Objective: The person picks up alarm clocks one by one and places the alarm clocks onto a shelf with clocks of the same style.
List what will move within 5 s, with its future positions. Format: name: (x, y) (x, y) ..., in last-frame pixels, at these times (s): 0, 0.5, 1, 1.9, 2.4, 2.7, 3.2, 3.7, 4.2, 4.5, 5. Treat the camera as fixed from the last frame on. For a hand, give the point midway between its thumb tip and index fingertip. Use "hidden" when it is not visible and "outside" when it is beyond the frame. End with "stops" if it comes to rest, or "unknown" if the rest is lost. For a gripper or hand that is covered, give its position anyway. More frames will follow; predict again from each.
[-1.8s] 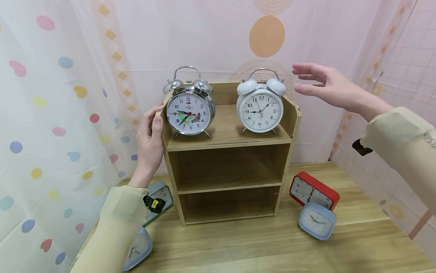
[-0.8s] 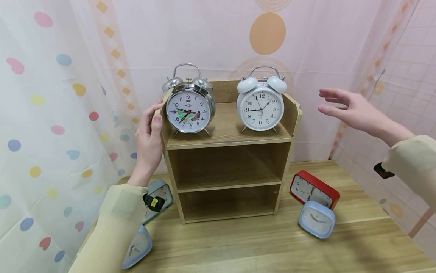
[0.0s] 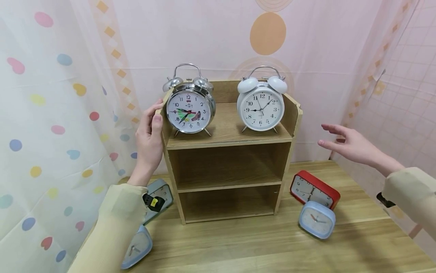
red rectangular alarm clock: (315, 190) (315, 190) (315, 190) (313, 190) (313, 189) (313, 189) (313, 190) (314, 190) (319, 185) (321, 182) (323, 179)
right hand: (308, 134) (306, 152) (303, 169) (303, 184) (303, 186) (303, 187) (303, 189) (303, 189) (310, 180) (314, 177) (315, 173)

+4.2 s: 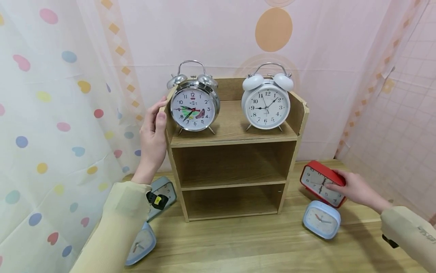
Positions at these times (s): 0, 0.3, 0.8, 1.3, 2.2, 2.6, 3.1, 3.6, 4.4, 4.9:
red rectangular alarm clock: (324, 184) (326, 181) (328, 178) (328, 177) (333, 185) (333, 187) (329, 191) (318, 193) (295, 193) (282, 192)
right hand: (315, 179) (319, 177) (320, 172) (321, 170) (326, 177) (326, 179) (321, 183) (310, 185) (286, 187) (274, 185)

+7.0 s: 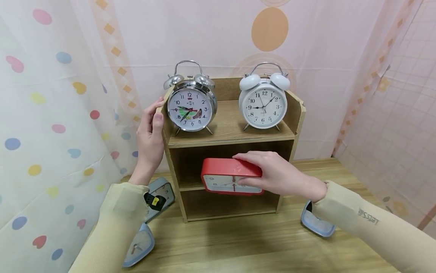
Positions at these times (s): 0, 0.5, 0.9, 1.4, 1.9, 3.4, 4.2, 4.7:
red rectangular alarm clock: (233, 177) (224, 174) (218, 171) (214, 171) (212, 170) (212, 166) (210, 165) (207, 165)
right hand: (225, 171) (216, 169) (210, 165) (206, 164) (204, 162) (205, 160) (204, 157) (201, 157)

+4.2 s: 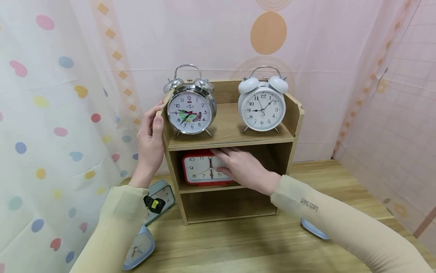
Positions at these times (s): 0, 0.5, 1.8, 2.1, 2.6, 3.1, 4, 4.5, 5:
left hand: (154, 111) (154, 111) (154, 111) (154, 111) (154, 111) (154, 111) (134, 113) (129, 134) (136, 153)
right hand: (204, 159) (201, 159) (198, 159) (196, 159) (197, 168) (201, 178) (221, 167) (247, 149) (275, 128)

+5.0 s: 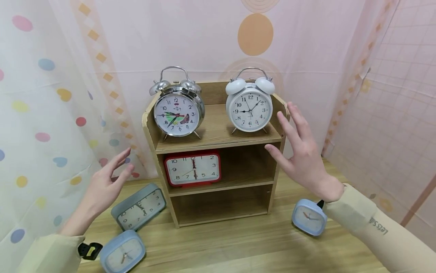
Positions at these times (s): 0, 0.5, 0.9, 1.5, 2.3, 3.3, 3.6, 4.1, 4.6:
grey-blue rectangular alarm clock: (139, 208) (139, 208) (139, 208) (139, 208) (142, 208) (127, 200) (116, 203) (119, 209) (138, 213)
left hand: (123, 156) (125, 171) (125, 182) (126, 191) (127, 201) (108, 194) (96, 198) (99, 202) (113, 206)
right hand: (262, 129) (275, 119) (271, 117) (266, 124) stops

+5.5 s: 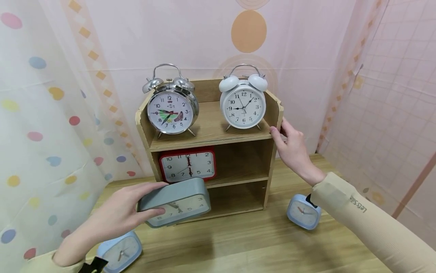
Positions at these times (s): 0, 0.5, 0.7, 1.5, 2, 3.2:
grey-blue rectangular alarm clock: (174, 203) (213, 195) (223, 190) (242, 174) (246, 167) (246, 162)
left hand: (159, 197) (195, 187) (206, 183) (226, 168) (230, 162) (233, 154)

